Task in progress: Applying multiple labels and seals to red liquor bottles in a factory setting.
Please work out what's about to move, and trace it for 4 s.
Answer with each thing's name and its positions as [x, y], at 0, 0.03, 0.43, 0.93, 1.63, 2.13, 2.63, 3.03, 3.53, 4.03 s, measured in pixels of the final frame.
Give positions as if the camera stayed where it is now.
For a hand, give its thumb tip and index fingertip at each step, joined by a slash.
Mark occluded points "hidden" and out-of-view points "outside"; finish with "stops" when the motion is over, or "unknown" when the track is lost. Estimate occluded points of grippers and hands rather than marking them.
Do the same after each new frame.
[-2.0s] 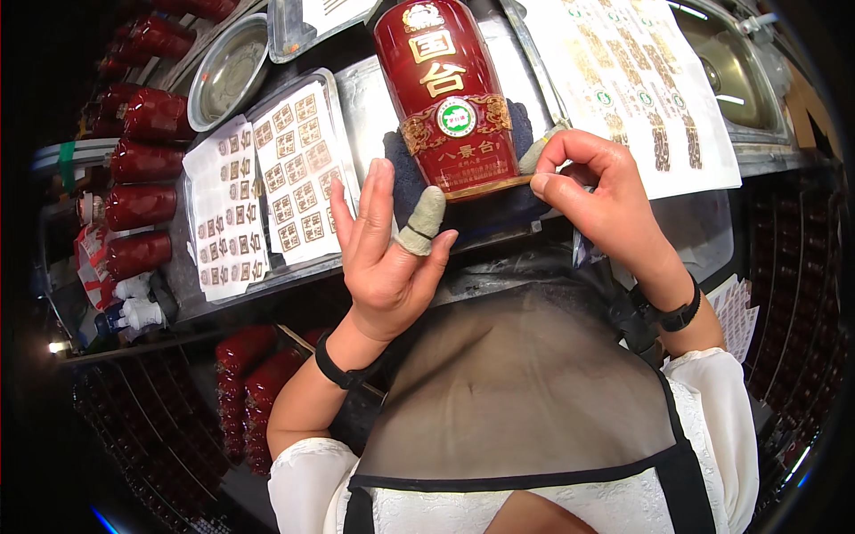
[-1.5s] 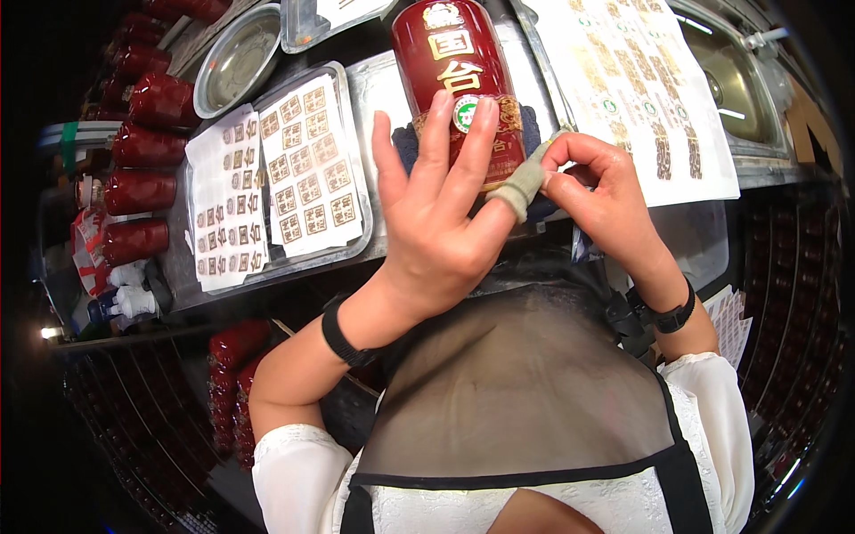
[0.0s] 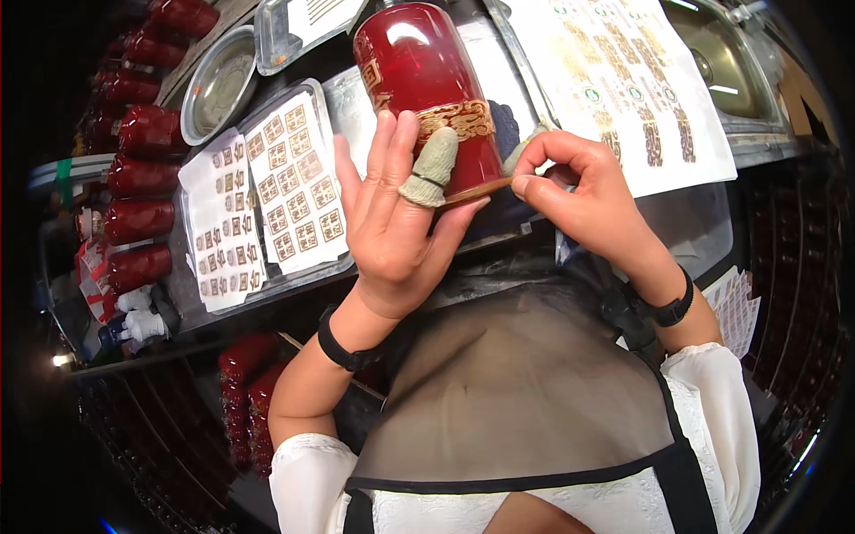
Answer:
thin gold strip decal: [478, 190] [477, 191] [475, 191] [486, 187] [489, 190] [502, 181] [476, 193] [479, 190] [499, 183] [472, 195]
left hand: [460, 194]/[451, 135] [459, 198]/[445, 138] [427, 234]/[425, 203] [443, 226]/[455, 195] [433, 229]/[446, 200] [456, 214]/[471, 194] [459, 205]/[435, 143] [437, 233]/[436, 199] [471, 191]/[481, 147] [433, 236]/[425, 201]

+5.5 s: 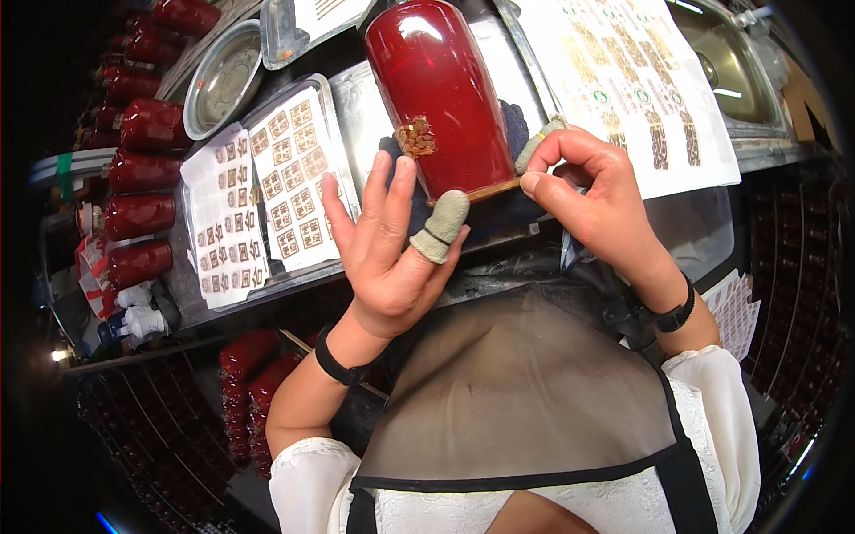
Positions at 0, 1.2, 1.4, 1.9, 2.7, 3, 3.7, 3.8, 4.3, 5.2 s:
thin gold strip decal: [488, 191] [474, 195] [487, 190] [479, 192] [484, 191] [469, 197] [470, 197] [468, 198] [476, 193] [468, 195]
blue squeegee card: [569, 250] [539, 256] [547, 253] [545, 263] [501, 261] [513, 255] [520, 248] [519, 244] [521, 256] [560, 264]
left hand: [449, 228]/[453, 199] [444, 232]/[444, 198] [450, 225]/[460, 196] [467, 198]/[446, 131] [445, 234]/[444, 201] [443, 230]/[448, 192] [440, 229]/[447, 193] [440, 229]/[447, 193] [445, 223]/[454, 191] [492, 213]/[499, 169]
right hand: [530, 181]/[535, 182] [494, 187]/[519, 164] [510, 185]/[523, 166] [513, 204]/[519, 171] [469, 190]/[495, 152] [489, 184]/[503, 153] [496, 185]/[501, 158] [489, 187]/[500, 158] [497, 186]/[503, 161] [556, 194]/[550, 167]

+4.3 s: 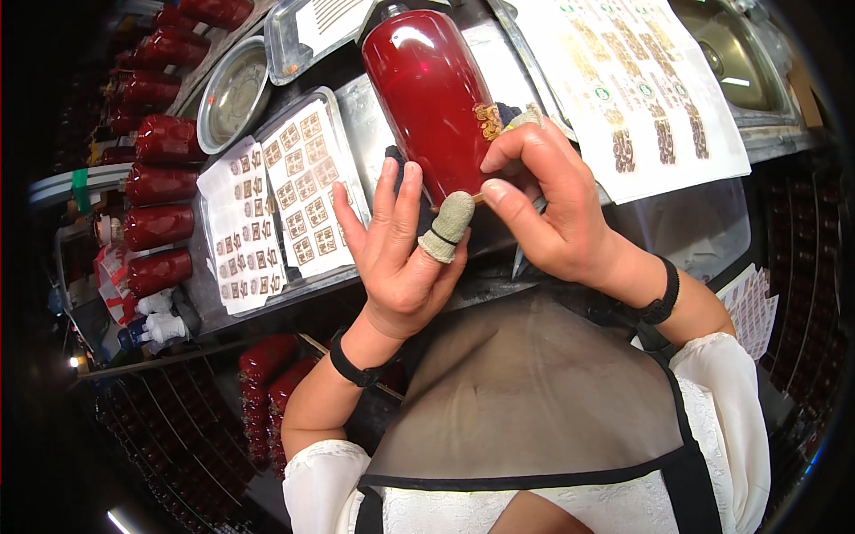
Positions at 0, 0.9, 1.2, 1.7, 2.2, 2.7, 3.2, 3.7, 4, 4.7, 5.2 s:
square gold character decal: hidden hidden hidden hidden hidden hidden hidden hidden [375, 164] [428, 76] [427, 83]
blue squeegee card: [521, 258] [563, 264] hidden hidden hidden hidden hidden hidden hidden hidden hidden
left hand: [451, 228]/[456, 196] [495, 216]/[497, 173] [464, 211]/[441, 144] [482, 194]/[459, 125] [461, 203]/[425, 133] [287, 209]/[271, 211] [287, 200]/[266, 202] [280, 203]/[265, 199] [337, 164]/[315, 105] [387, 82]/[362, 82] [403, 90]/[380, 87]
right hand: [495, 190]/[500, 165] [556, 195]/[548, 168] [532, 232]/[509, 217] [540, 238]/[515, 217] [491, 257]/[457, 247] [581, 208]/[571, 194] [565, 186]/[556, 170] [567, 166]/[555, 150] [556, 107]/[547, 91] [451, 64]/[476, 41] [446, 76]/[480, 43]

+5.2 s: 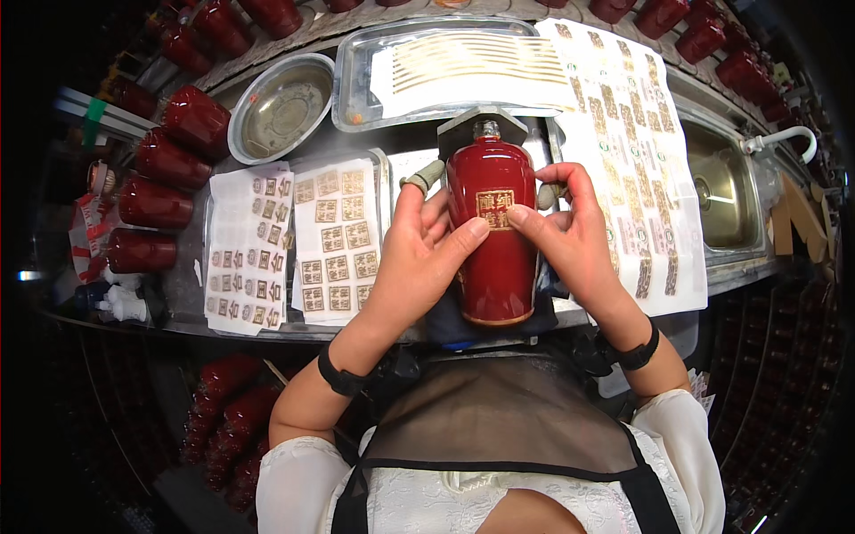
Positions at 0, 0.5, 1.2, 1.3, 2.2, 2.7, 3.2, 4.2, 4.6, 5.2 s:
blue squeegee card: hidden [562, 268] [554, 278] [554, 278] [551, 279] [571, 204] [508, 241] [516, 267] [549, 231] [539, 197]
left hand: [483, 218]/[456, 196] [470, 214]/[456, 175] [483, 217]/[453, 205] [483, 217]/[455, 203] [483, 220]/[457, 200] [499, 228]/[463, 187] [485, 233]/[458, 180] [483, 210]/[462, 195] [482, 221]/[456, 177] [470, 221]/[473, 175]
right hand: [514, 211]/[542, 181] [534, 202]/[541, 175] [521, 213]/[542, 176] [521, 214]/[540, 176] [521, 216]/[540, 178] [571, 210]/[587, 167] [540, 254]/[520, 242] [539, 249]/[527, 241] [543, 221]/[546, 206] [537, 183]/[546, 161]

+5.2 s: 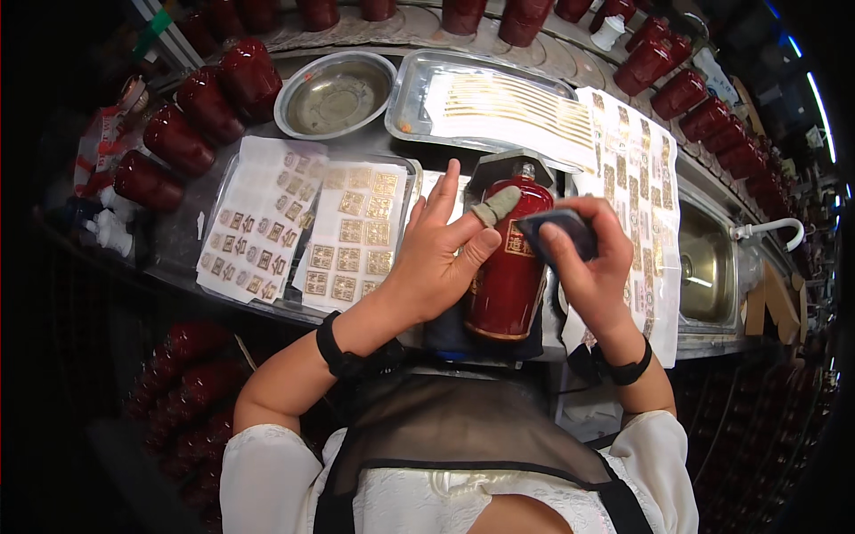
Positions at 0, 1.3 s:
red liquor bottle: [510, 256] [525, 269]
thin gold strip decal: [496, 334] [523, 321]
square gold character decal: [521, 239] [537, 225]
left hand: [496, 241]/[503, 205] [534, 157]/[513, 152]
right hand: [558, 223]/[569, 207] [515, 331]/[557, 261]

